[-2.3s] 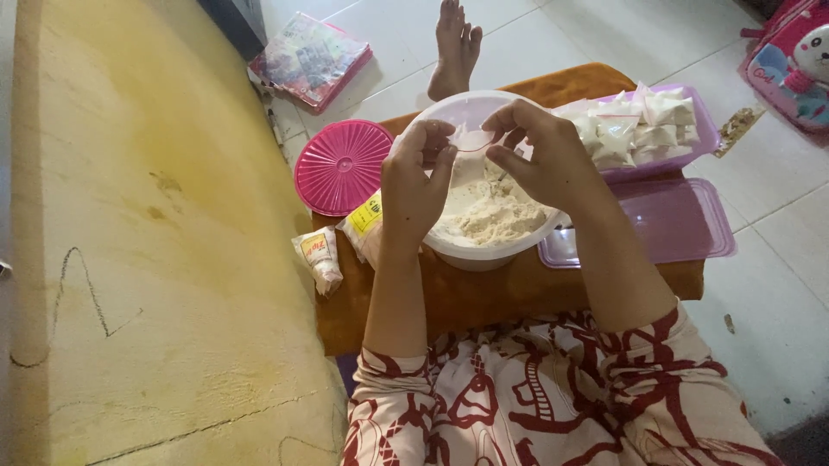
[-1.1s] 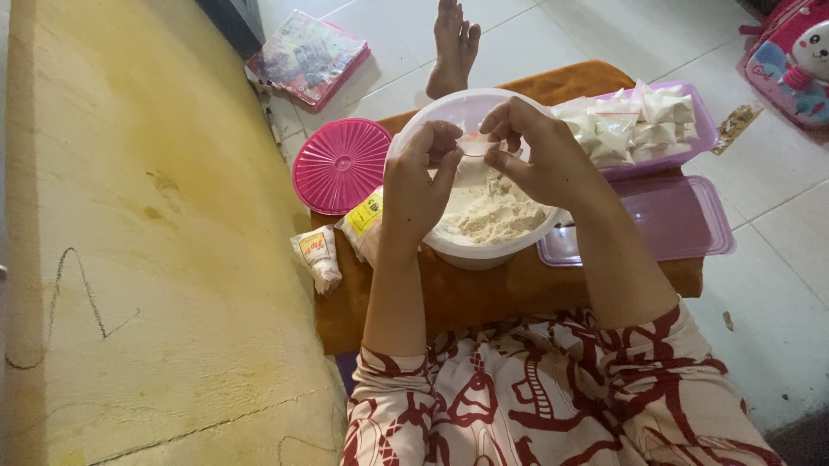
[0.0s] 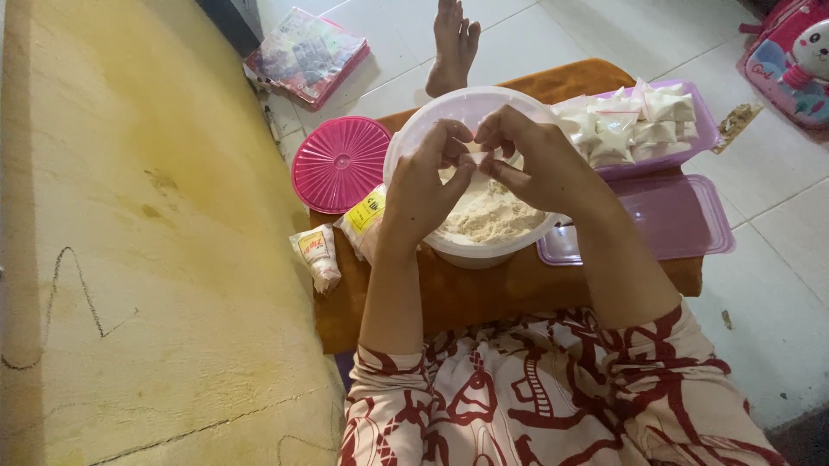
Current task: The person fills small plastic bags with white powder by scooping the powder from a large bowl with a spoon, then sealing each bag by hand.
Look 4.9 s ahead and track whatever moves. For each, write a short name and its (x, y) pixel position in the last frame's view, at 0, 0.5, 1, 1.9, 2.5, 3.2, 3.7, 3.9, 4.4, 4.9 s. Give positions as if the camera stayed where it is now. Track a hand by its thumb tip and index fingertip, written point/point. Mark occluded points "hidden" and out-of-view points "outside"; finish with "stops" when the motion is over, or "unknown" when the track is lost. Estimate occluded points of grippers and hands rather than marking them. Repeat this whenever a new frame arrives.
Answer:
left hand: (469, 164)/(467, 143) (462, 151)/(453, 131) (460, 147)/(450, 126) (466, 152)/(456, 129) (473, 163)/(461, 138) (471, 162)/(455, 144) (475, 162)/(459, 140) (474, 167)/(458, 144) (462, 155)/(445, 148) (450, 145)/(432, 143)
right hand: (483, 164)/(486, 146) (490, 153)/(491, 134) (492, 149)/(494, 129) (492, 152)/(494, 137) (486, 162)/(490, 143) (483, 164)/(494, 136) (486, 158)/(491, 144) (485, 163)/(494, 146) (485, 158)/(489, 145) (492, 147)/(494, 134)

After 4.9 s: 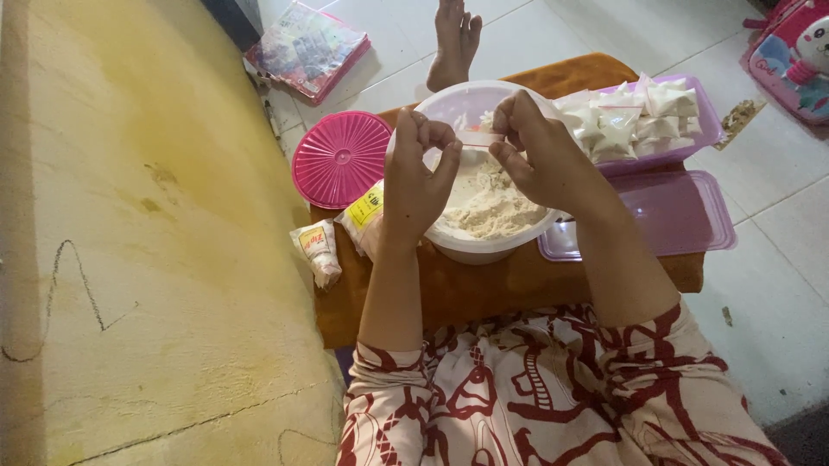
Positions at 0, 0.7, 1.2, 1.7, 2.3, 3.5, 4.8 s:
small zip bag filled with powder: (475, 150) (475, 149) (472, 149) (472, 140) (492, 125) (635, 187) (604, 194)
left hand: (453, 140)/(435, 139) (465, 146)/(447, 134) (488, 167)/(460, 111) (484, 154)/(448, 102) (489, 163)/(448, 101) (485, 159)/(459, 117) (487, 160)/(462, 122)
right hand: (495, 143)/(497, 130) (498, 134)/(500, 138) (494, 135)/(498, 138) (478, 166)/(499, 135) (492, 149)/(502, 125) (640, 206)/(655, 184) (606, 217)/(610, 199)

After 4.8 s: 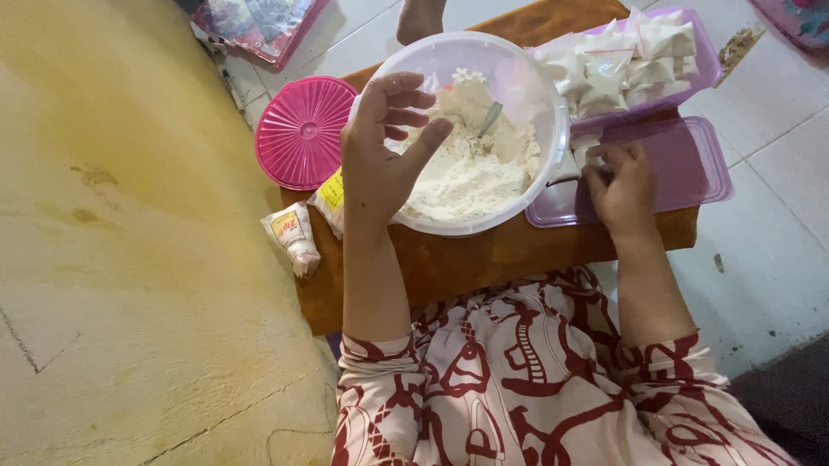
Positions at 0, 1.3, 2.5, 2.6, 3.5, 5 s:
small clear zip bag: hidden hidden hidden (357, 201) (321, 188) (440, 141)
left hand: (450, 126)/(418, 83) (311, 187)/(291, 182) (372, 211)/(358, 194) (367, 206)/(359, 205) (303, 191)/(281, 191) (411, 122)/(408, 111)
right hand: (590, 175)/(593, 156) (455, 117)/(455, 101) (455, 120)/(459, 111) (457, 120)/(461, 113) (458, 122)/(462, 110) (469, 105)/(469, 86)

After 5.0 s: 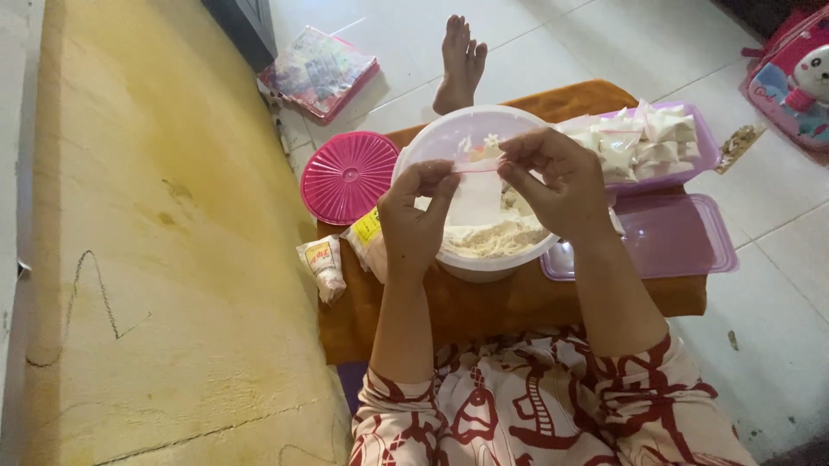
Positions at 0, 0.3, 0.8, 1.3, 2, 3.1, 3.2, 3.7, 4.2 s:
small clear zip bag: (475, 193) (478, 195) (479, 198) (477, 198) (468, 197) (475, 160) (476, 158) (473, 174) (470, 173)
left hand: (453, 175)/(450, 166) (455, 175)/(453, 169) (459, 177)/(455, 174) (459, 177)/(457, 177) (457, 178)/(457, 177) (482, 182)/(451, 140) (501, 196)/(471, 134) (499, 181)/(477, 143) (498, 190)/(469, 141)
right hand: (502, 165)/(504, 150) (501, 166)/(505, 143) (503, 166)/(508, 155) (500, 169)/(506, 164) (478, 192)/(477, 188) (506, 160)/(509, 174) (517, 156)/(504, 179) (508, 155)/(489, 185) (520, 154)/(490, 188)

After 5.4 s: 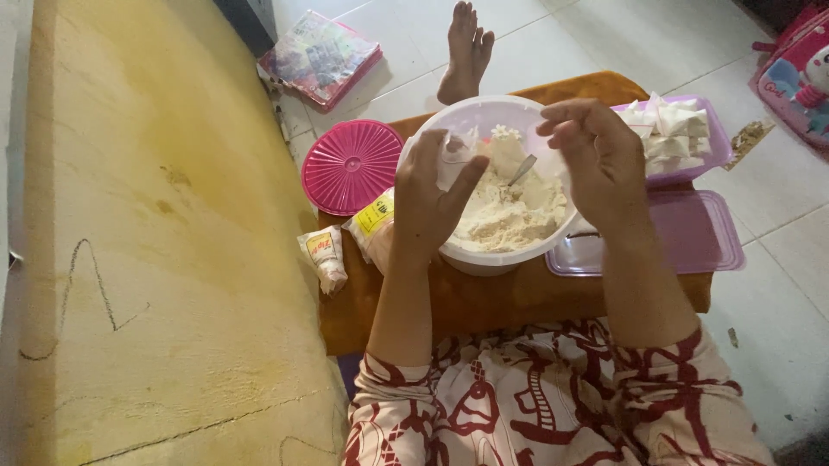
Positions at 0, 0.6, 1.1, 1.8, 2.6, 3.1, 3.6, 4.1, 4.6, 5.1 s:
small clear zip bag: (452, 163) (448, 162) (445, 155) (440, 155) (441, 160) (453, 159) (475, 166) (473, 168) (468, 160) (468, 159)
long metal spoon: (521, 171) (505, 147) (492, 128) (497, 140) (497, 136) (545, 110) (617, 109) (545, 158) (576, 114) (519, 152)
left hand: (485, 159)/(455, 135) (480, 152)/(453, 135) (476, 155)/(449, 135) (477, 153)/(448, 135) (477, 159)/(447, 138) (482, 163)/(451, 132) (504, 185)/(468, 145) (504, 183)/(468, 150) (499, 173)/(459, 136) (502, 167)/(465, 144)
right hand: (559, 126)/(545, 113) (511, 178)/(498, 176) (509, 115)/(510, 103) (515, 126)/(515, 121) (515, 123)/(515, 112) (603, 88)/(607, 82) (709, 86)/(716, 68) (602, 157)/(603, 149) (643, 101)/(651, 85) (529, 132)/(533, 130)

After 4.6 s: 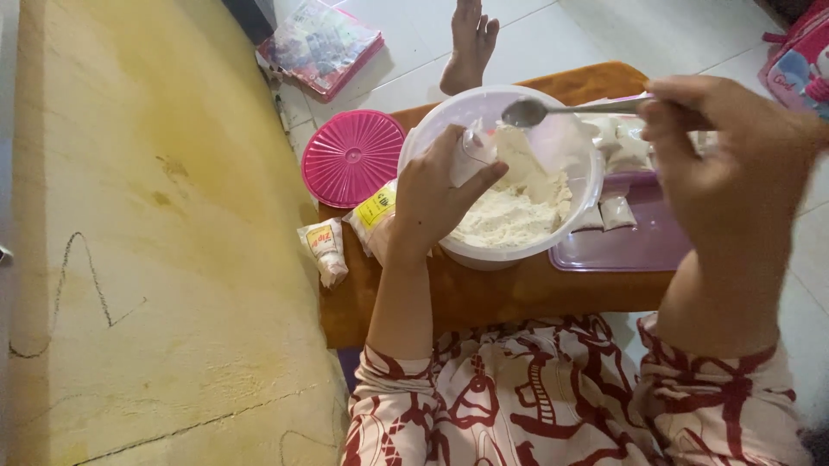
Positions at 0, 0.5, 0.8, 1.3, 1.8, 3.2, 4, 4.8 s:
long metal spoon: (583, 109) (524, 147) (517, 141) (517, 143) (512, 141) (509, 130) (584, 101) (567, 145)
right hand: (651, 96)/(660, 79) (534, 127)/(537, 125) (540, 122)/(543, 117) (541, 126)/(540, 118) (530, 130)/(532, 120) (525, 125)/(529, 112) (654, 80)/(660, 69) (625, 136)/(640, 119)

